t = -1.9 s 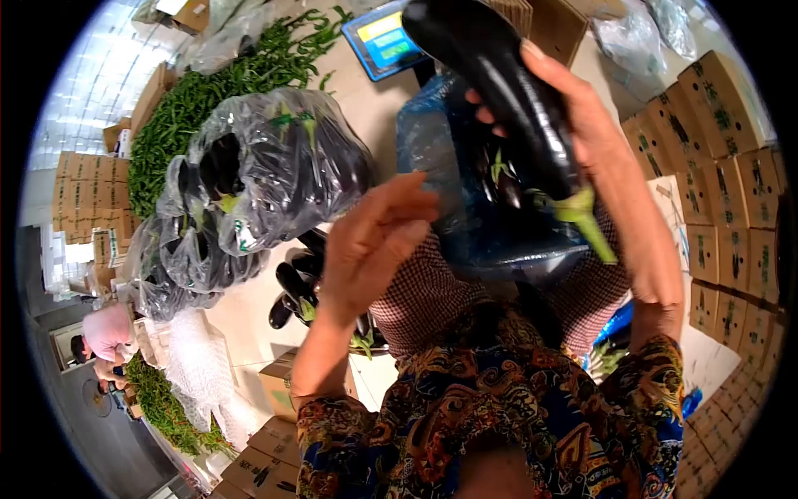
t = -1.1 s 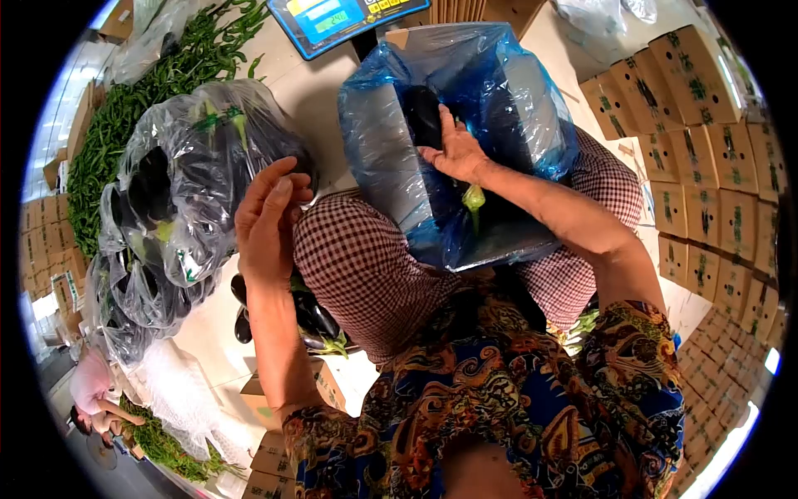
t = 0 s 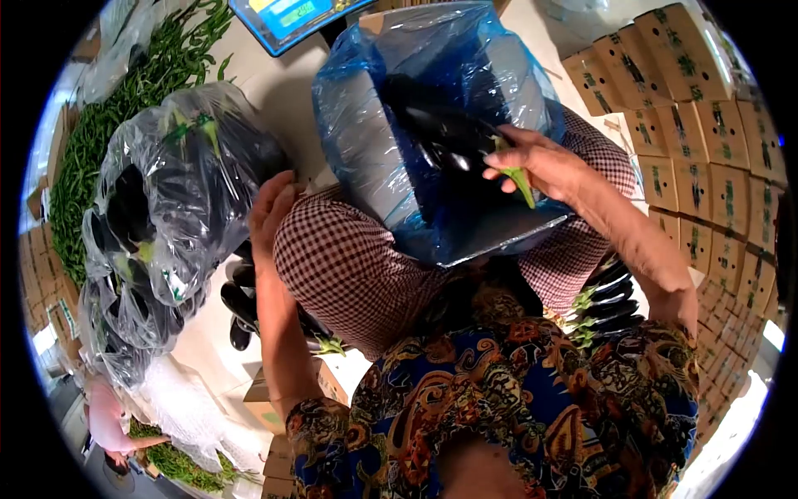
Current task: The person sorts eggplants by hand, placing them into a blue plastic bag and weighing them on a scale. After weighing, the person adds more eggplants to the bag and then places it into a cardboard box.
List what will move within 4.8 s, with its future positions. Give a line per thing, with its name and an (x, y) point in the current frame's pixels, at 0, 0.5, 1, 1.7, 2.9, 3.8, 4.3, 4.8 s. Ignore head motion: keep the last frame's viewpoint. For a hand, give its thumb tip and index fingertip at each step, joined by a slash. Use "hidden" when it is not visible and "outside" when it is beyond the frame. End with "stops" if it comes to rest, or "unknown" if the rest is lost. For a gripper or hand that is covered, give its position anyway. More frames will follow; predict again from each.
long dark eggplant: (451, 135) (550, 163) (665, 174) (670, 288) (613, 279) stops
left hand: (288, 188)/(292, 176) (444, 167)/(540, 101) (678, 185)/(652, 145) (647, 268)/(669, 268) (447, 30)/(417, 11) (234, 192)/(238, 187) (239, 223)/(243, 219) (253, 228)/(257, 226)
right hand: (490, 156)/(488, 135) (609, 213)/(578, 157) (662, 234)/(661, 166) (627, 290)/(652, 269) (593, 290)/(602, 292) (560, 275)/(558, 275) (559, 274)/(563, 274) (573, 274)/(567, 273)

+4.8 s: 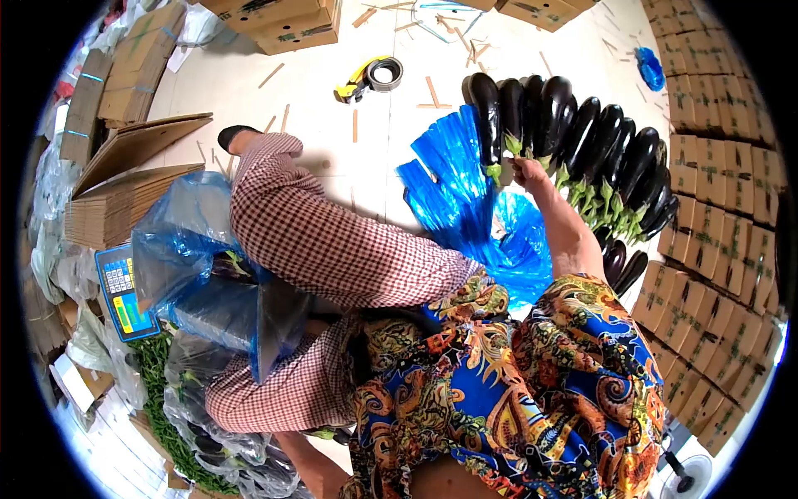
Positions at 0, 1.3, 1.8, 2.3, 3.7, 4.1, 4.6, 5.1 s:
plump dark eggplant: hidden (219, 437) (185, 459) (214, 348) (289, 260) stops
large dented purple eggplant: hidden hidden hidden hidden hidden hidden (237, 422) (237, 455)
left hand: (266, 390)/(268, 385) (228, 435)/(236, 445) (202, 457)/(192, 471) (190, 351)/(166, 347) (212, 420)/(213, 417) (227, 434)/(228, 432) (239, 421)/(244, 427) (241, 456)/(240, 458)
right hand: (513, 155)/(507, 159) (305, 77)/(310, 80) (177, 295)/(184, 276) (209, 364)/(204, 328) (280, 273)/(258, 259) (284, 279)/(260, 261) stops

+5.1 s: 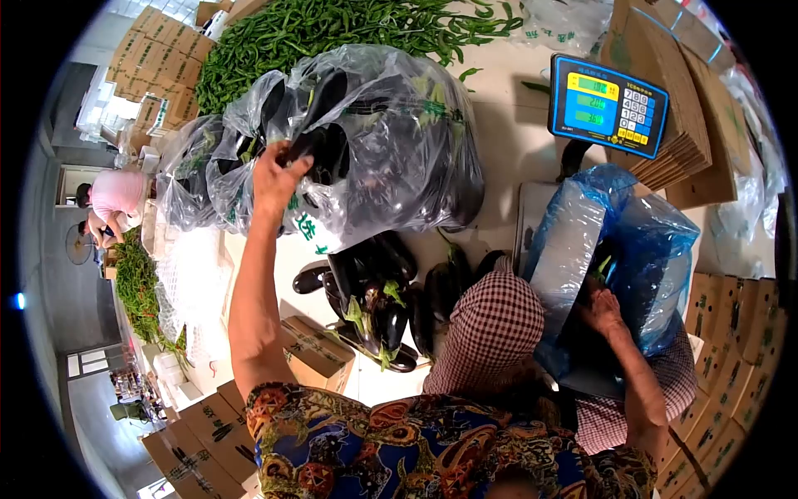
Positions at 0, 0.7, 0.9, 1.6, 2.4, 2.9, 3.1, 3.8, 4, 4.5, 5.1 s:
plump dark eggplant: (586, 306) (586, 304) (586, 303) (566, 297) stops
large dented purple eggplant: (303, 147) (250, 80) (324, 5) (682, 245) (639, 289) (628, 288) (592, 277) (348, 269) (336, 290) (323, 350) (348, 452)
left hand: (307, 158)/(292, 147) (268, 152)/(262, 124) (294, 88)/(283, 55) (644, 300)/(640, 259) (636, 333)/(629, 292) (616, 328)/(615, 298) (568, 304)/(585, 293) (347, 292)/(367, 270) (345, 318)/(339, 289) (327, 366)/(334, 348) (354, 456)/(349, 461)
right hand: (575, 306)/(587, 274) (575, 308)/(587, 283) (571, 308)/(587, 288) (709, 233)/(680, 216) (650, 300)/(638, 286) (669, 277)/(655, 250) (669, 267)/(635, 231) (573, 271)/(566, 255) (577, 283)/(572, 275) (569, 304)/(567, 293) (585, 297)/(580, 286)

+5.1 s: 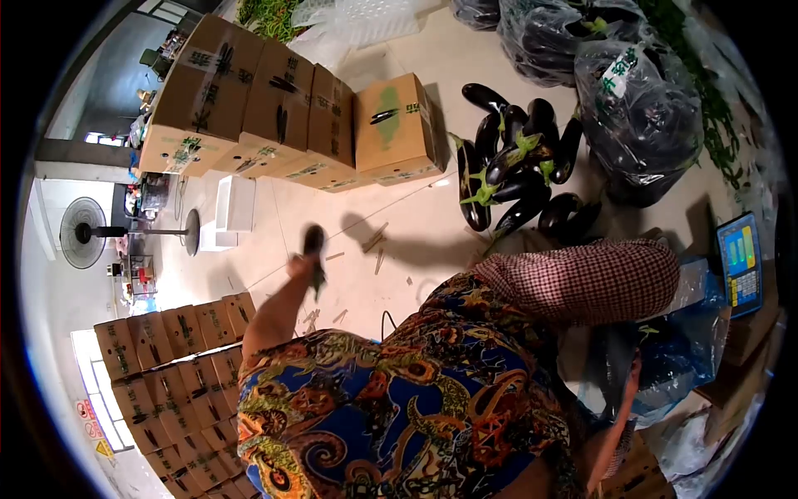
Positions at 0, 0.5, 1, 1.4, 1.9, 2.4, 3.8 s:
small curved dark eggplant: (559, 215) (559, 215) (559, 215) (568, 204) (552, 185) stops
left hand: (314, 258)/(303, 258) (416, 212)/(425, 210) (535, 237)/(552, 230) (547, 230)/(563, 230) (527, 213)/(541, 217) (541, 233)/(546, 229) (585, 235)/(587, 241)
right hand: (630, 353)/(632, 343) (634, 347)/(634, 344) (617, 383)/(640, 364) (621, 385)/(628, 376) (633, 360)/(638, 360) (629, 355)/(641, 346) (603, 378)/(613, 355)

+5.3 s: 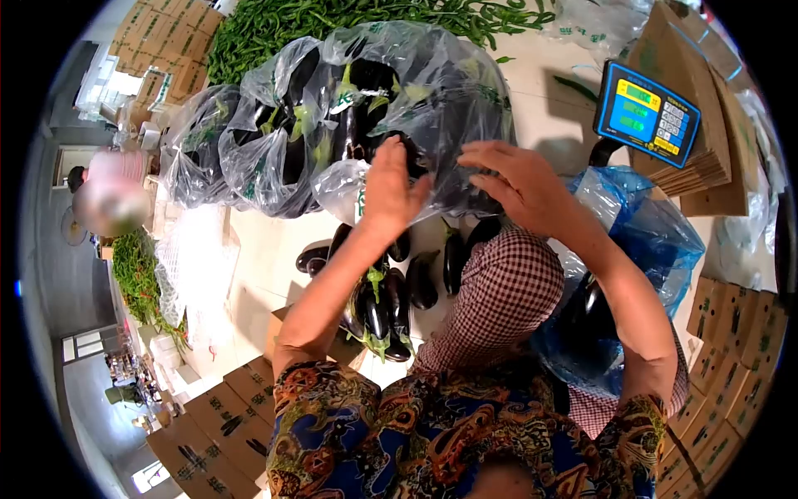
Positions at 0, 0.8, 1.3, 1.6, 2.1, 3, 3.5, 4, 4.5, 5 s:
clear plastic bag of eggplants: (418, 119) (417, 127) (416, 128) (417, 133) (423, 118) (429, 142) (418, 116) (424, 104) (428, 117) (414, 109)
thick reddish-purple eggplant: hidden hidden hidden hidden hidden hidden hidden hidden (416, 59) (407, 13)
left hand: (421, 172)/(405, 138) (364, 107)/(339, 104) (329, 180)/(331, 188) (326, 180)/(333, 173) (330, 118)/(334, 118) (342, 154)/(340, 160) (312, 111)/(315, 115) (391, 87)/(395, 73) (434, 59)/(411, 55) (382, 5)/(384, 18)
right hand: (479, 181)/(467, 165) (475, 173)/(472, 138) (474, 165)/(483, 147) (509, 150)/(516, 144) (512, 138)/(499, 157) (517, 144)/(504, 163) (466, 161)/(471, 160) (412, 132)/(413, 95) (478, 114)/(493, 88) (487, 108)/(500, 78)

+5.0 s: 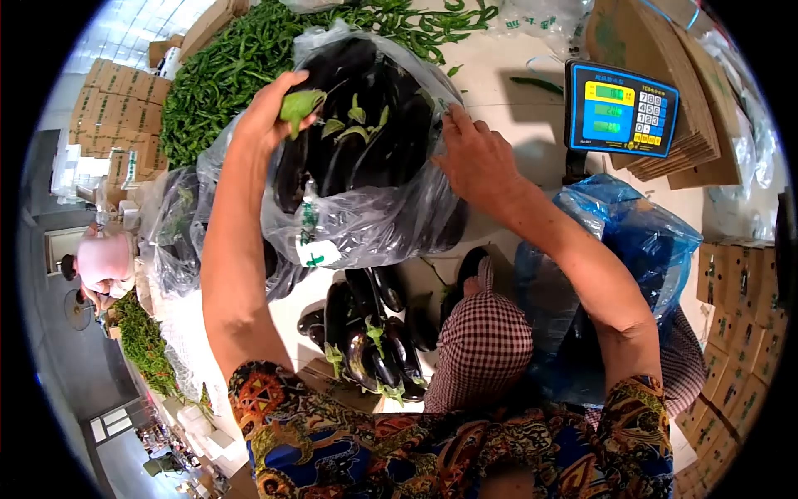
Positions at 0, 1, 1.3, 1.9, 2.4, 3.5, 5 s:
thick reddish-purple eggplant: (330, 69) (701, 270) (716, 321) (678, 341) (625, 342) (614, 296) (614, 296)
left hand: (300, 70)/(308, 80) (600, 318)/(629, 225) (630, 363)/(684, 284) (642, 396)/(658, 317) (614, 358)/(607, 330) (568, 255)/(574, 203) (574, 281)/(577, 232)
right hand: (441, 159)/(449, 120) (733, 303)/(729, 217) (747, 334)/(738, 266) (715, 278)/(698, 270) (652, 282)/(677, 261) (666, 290)/(672, 291) (642, 344)/(639, 313)

